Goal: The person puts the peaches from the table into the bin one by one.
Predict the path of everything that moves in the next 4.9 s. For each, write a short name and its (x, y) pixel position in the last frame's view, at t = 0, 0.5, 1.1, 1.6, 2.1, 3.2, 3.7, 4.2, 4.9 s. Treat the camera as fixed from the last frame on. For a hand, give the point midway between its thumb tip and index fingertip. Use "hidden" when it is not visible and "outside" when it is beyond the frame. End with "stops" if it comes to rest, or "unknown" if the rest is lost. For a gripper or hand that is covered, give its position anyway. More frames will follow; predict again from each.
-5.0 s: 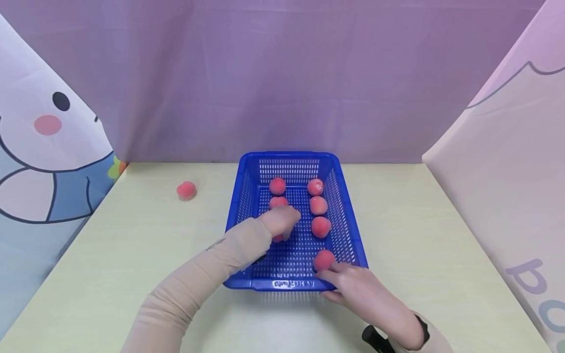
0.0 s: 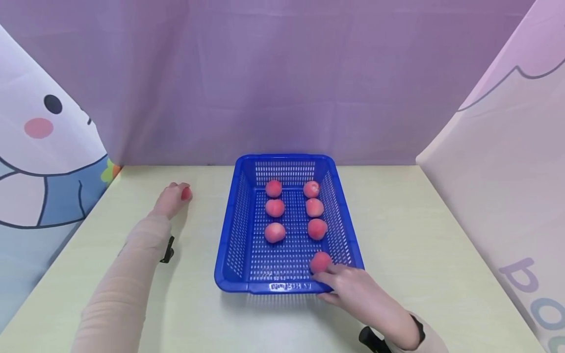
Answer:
pink peach: (185, 194) (183, 193) (186, 192) (191, 192) (201, 189) (234, 193) (254, 203) (272, 218) (285, 235)
left hand: (185, 191) (184, 190) (185, 191) (191, 191) (201, 189) (237, 195) (259, 207) (278, 223) (287, 236)

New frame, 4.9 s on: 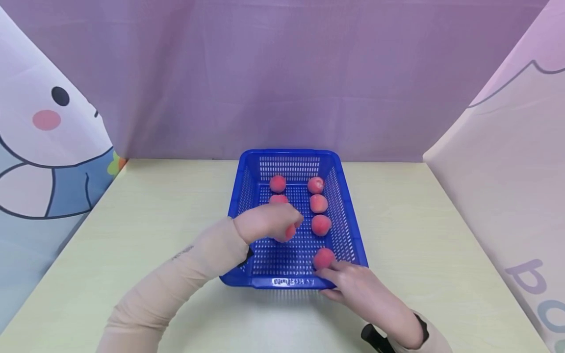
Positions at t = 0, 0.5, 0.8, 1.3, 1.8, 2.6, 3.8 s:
pink peach: (288, 231) (290, 239) (290, 242) (286, 249) (282, 255) (280, 258) (274, 259)
left hand: (290, 232) (291, 240) (290, 243) (291, 249) (287, 256) stops

